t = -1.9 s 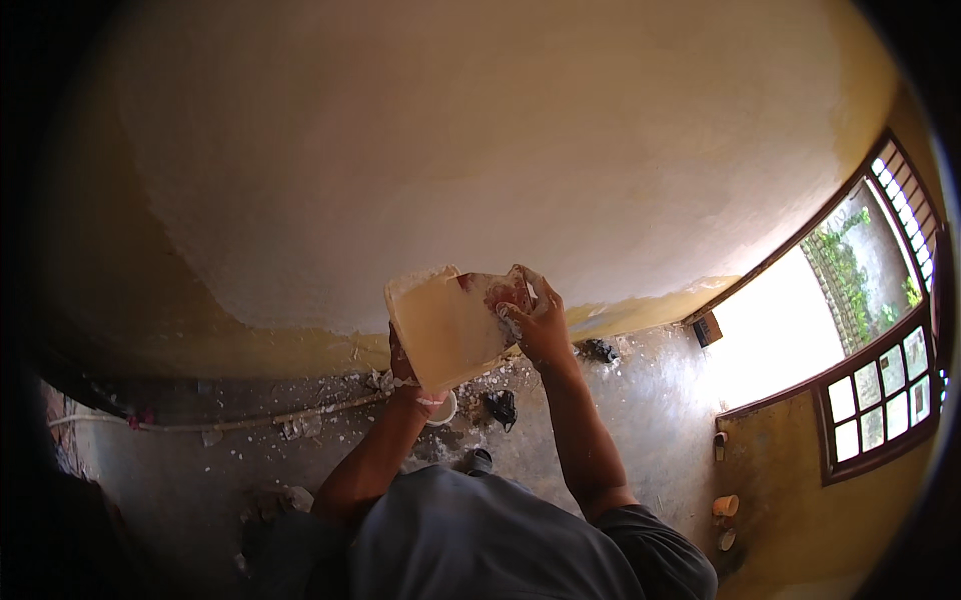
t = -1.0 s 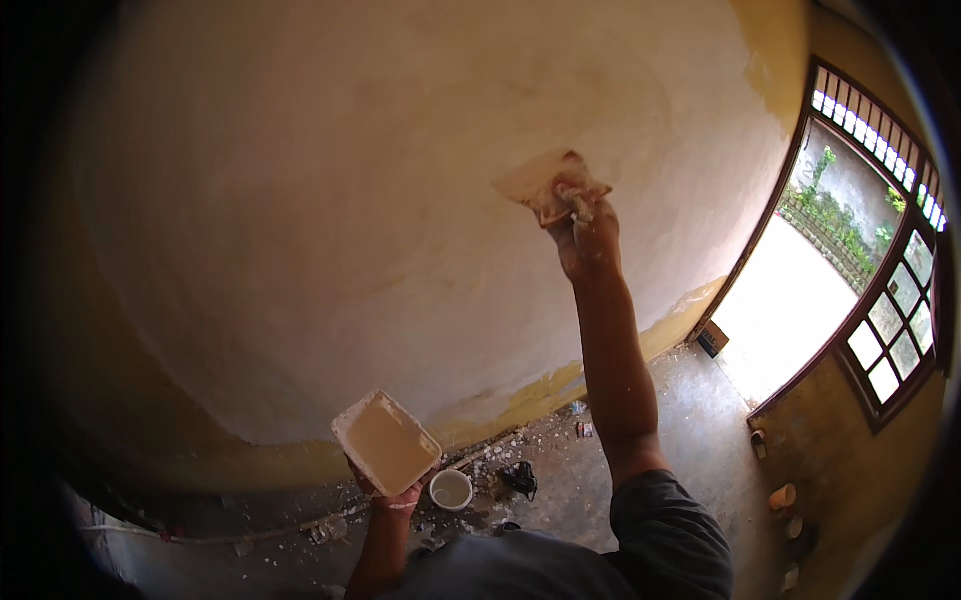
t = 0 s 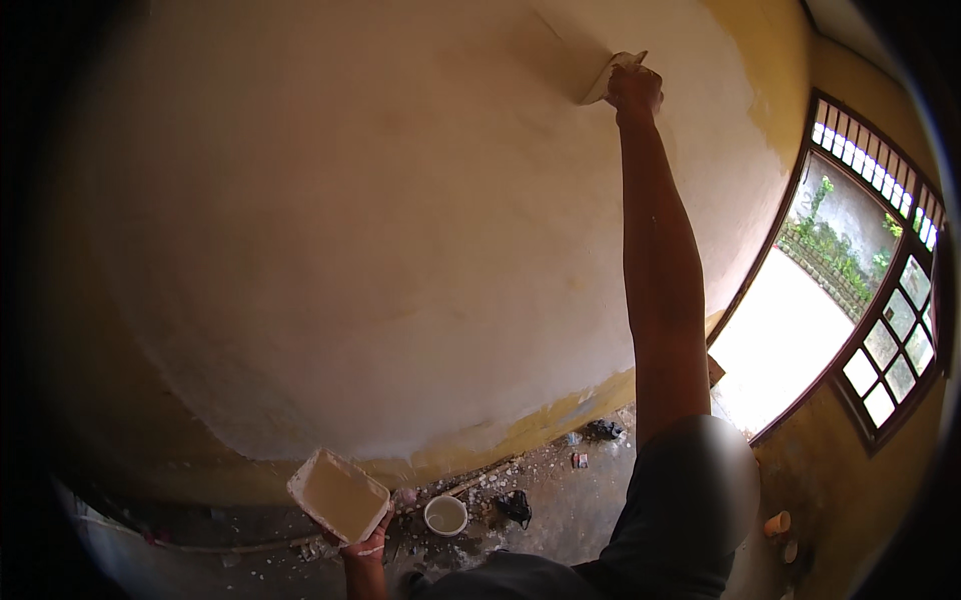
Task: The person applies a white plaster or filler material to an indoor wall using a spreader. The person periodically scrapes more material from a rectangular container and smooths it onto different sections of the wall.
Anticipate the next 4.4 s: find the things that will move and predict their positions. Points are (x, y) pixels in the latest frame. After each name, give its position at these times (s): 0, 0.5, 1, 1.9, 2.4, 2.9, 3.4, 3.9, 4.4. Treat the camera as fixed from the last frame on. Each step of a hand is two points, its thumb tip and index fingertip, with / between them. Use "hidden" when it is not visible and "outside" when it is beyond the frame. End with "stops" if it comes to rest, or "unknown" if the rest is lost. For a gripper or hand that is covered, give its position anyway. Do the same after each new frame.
flat plaster-covered spreader: (610, 76) (396, 88) (605, 120) (476, 163) (491, 50) (443, 198) (469, 133) (456, 209) (373, 168)
right hand: (612, 63)/(630, 68) (405, 119)/(396, 90) (593, 122)/(609, 122) (506, 172)/(496, 159) (491, 72)/(499, 59) (453, 221)/(432, 203) (467, 156)/(472, 141) (463, 230)/(451, 214) (360, 193)/(370, 185)

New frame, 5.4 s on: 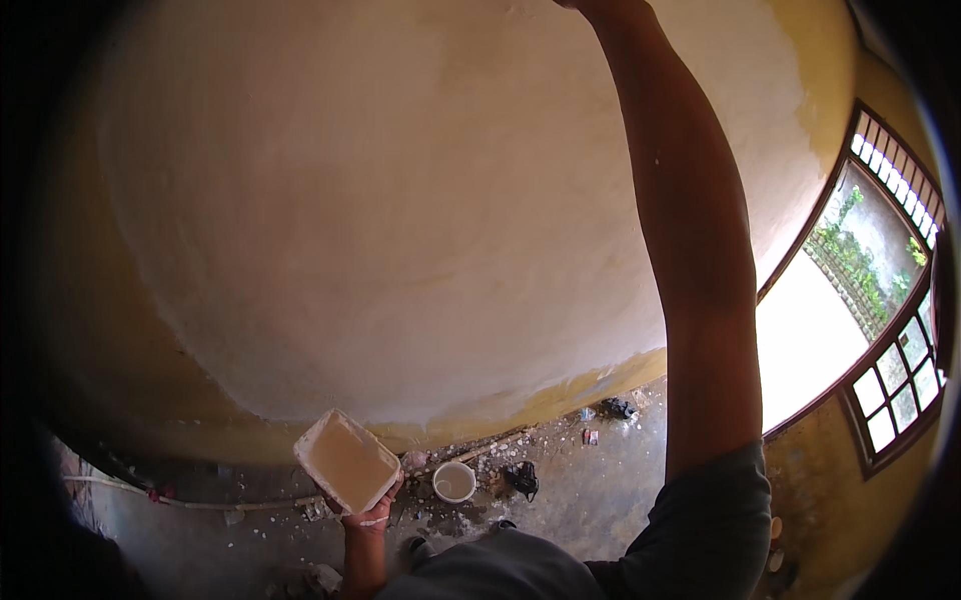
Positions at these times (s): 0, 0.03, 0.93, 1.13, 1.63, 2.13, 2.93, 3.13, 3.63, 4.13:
rectangular plastic plaster container: (347, 462) (347, 462) (383, 443) (393, 441) (406, 434) (388, 427) (350, 449) (342, 453) (338, 455) (334, 457)
flat plaster-covered spreader: hidden hidden (393, 431) (393, 429) (423, 412) (461, 375) (509, 76) (573, 70) (420, 18) (434, 107)
left hand: (320, 474)/(349, 443) (319, 474)/(348, 442) (355, 442)/(387, 415) (361, 436)/(391, 411) (367, 427)/(398, 405) (354, 428)/(391, 401) (328, 466)/(356, 436) (326, 463)/(349, 432) (313, 472)/(340, 442) (313, 474)/(336, 441)
right hand: outside outside (394, 427)/(398, 395) (395, 430)/(400, 397) (419, 406)/(423, 371) (475, 352)/(470, 343) (505, 104)/(504, 78) (574, 85)/(586, 64) (438, 44)/(438, 30) (473, 125)/(452, 119)

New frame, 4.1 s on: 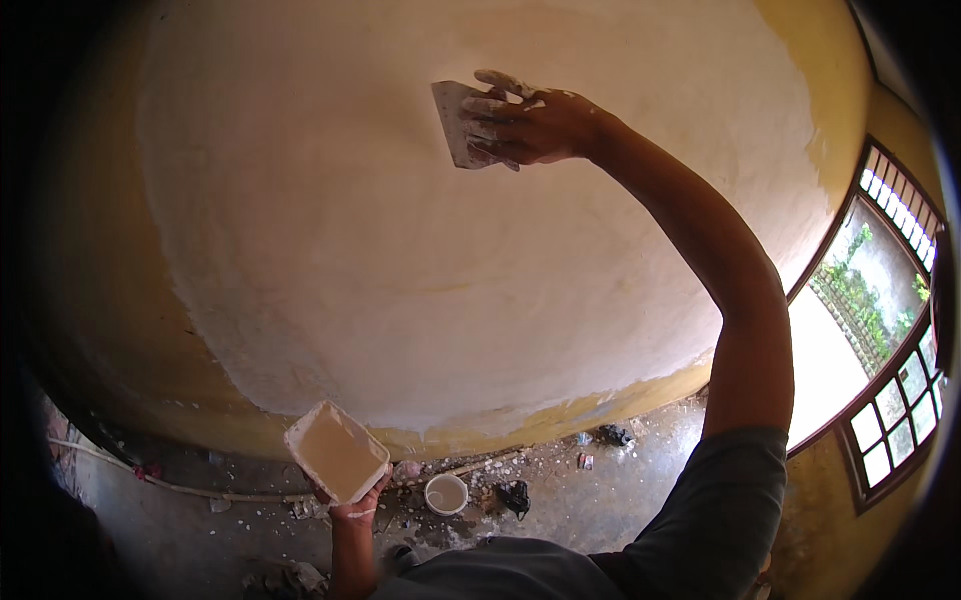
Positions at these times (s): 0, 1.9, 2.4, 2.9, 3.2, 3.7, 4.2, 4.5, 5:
flat plaster-covered spreader: (470, 124) (669, 157) (581, 85) (652, 72) (573, 54) (495, 129) (638, 96) (463, 87) (509, 195)
right hand: (504, 146)/(486, 138) (650, 173)/(659, 169) (575, 97)/(580, 91) (645, 78)/(658, 73) (572, 73)/(580, 61) (500, 158)/(488, 142) (635, 96)/(648, 87) (474, 111)/(475, 104) (522, 214)/(501, 195)

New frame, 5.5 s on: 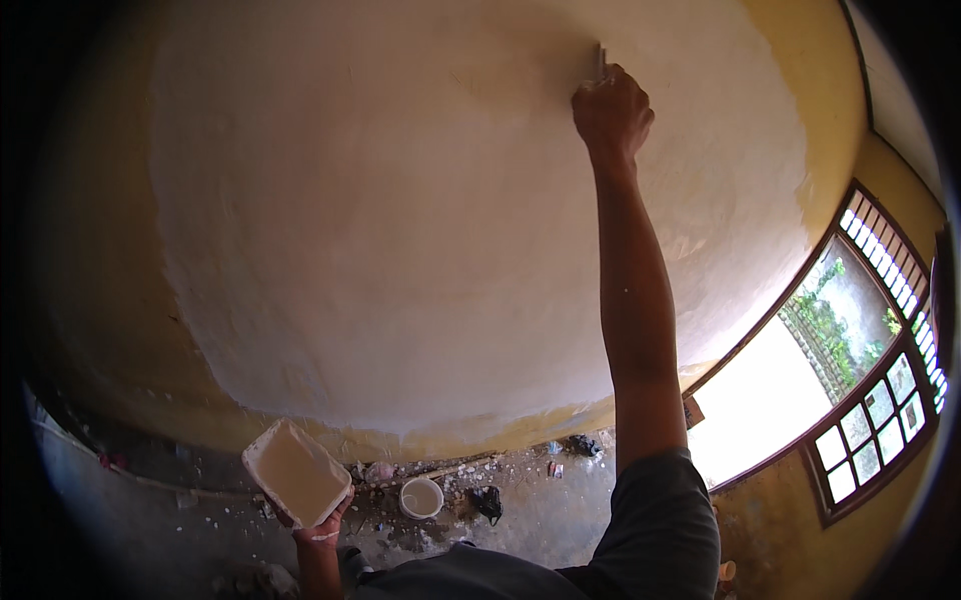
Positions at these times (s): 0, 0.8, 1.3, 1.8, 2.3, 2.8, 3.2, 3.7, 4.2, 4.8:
rectangular plastic plaster container: hidden hidden hidden hidden (295, 467) (300, 483) (332, 471) (346, 467) (355, 458) (352, 469)
flat plaster-covered spreader: (598, 66) (588, 218) (436, 201) (737, 56) (736, 85) (498, 197) (356, 448) (342, 452) (369, 427) (345, 460)
right hand: (595, 86)/(603, 76) (584, 223)/(583, 199) (425, 224)/(425, 198) (729, 62)/(735, 52) (736, 84)/(742, 81) (519, 194)/(535, 163) (353, 447)/(353, 406) (350, 457)/(348, 418) (374, 430)/(368, 393) (345, 465)/(341, 431)

